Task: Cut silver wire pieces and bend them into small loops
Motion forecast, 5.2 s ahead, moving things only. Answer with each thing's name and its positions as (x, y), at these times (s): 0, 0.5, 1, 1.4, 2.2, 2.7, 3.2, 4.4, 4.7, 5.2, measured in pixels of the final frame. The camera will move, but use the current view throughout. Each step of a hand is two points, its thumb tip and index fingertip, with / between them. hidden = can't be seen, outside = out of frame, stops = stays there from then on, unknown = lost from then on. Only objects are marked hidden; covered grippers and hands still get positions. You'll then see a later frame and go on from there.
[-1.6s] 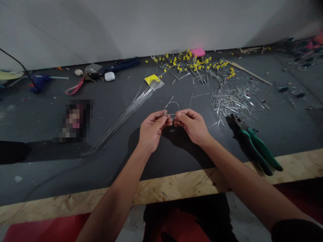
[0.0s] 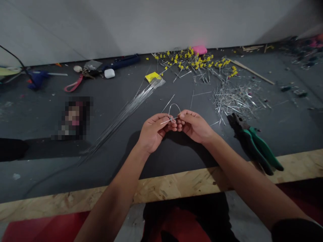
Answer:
curved silver wire piece: (175, 104) (174, 105) (175, 101) (173, 101) (172, 101) (168, 100) (170, 101) stops
left hand: (170, 119)/(172, 119) (169, 118)/(172, 119) (166, 113)/(168, 111) (164, 112)/(166, 111) (167, 114)/(166, 112) (164, 113)/(163, 111) (165, 114)/(164, 111) stops
right hand: (180, 115)/(180, 118) (179, 116)/(179, 120) (179, 113)/(179, 114) (178, 114)/(176, 113) (178, 113)/(176, 114) (176, 116)/(175, 112) (179, 112)/(176, 112) (178, 112)/(175, 114) stops

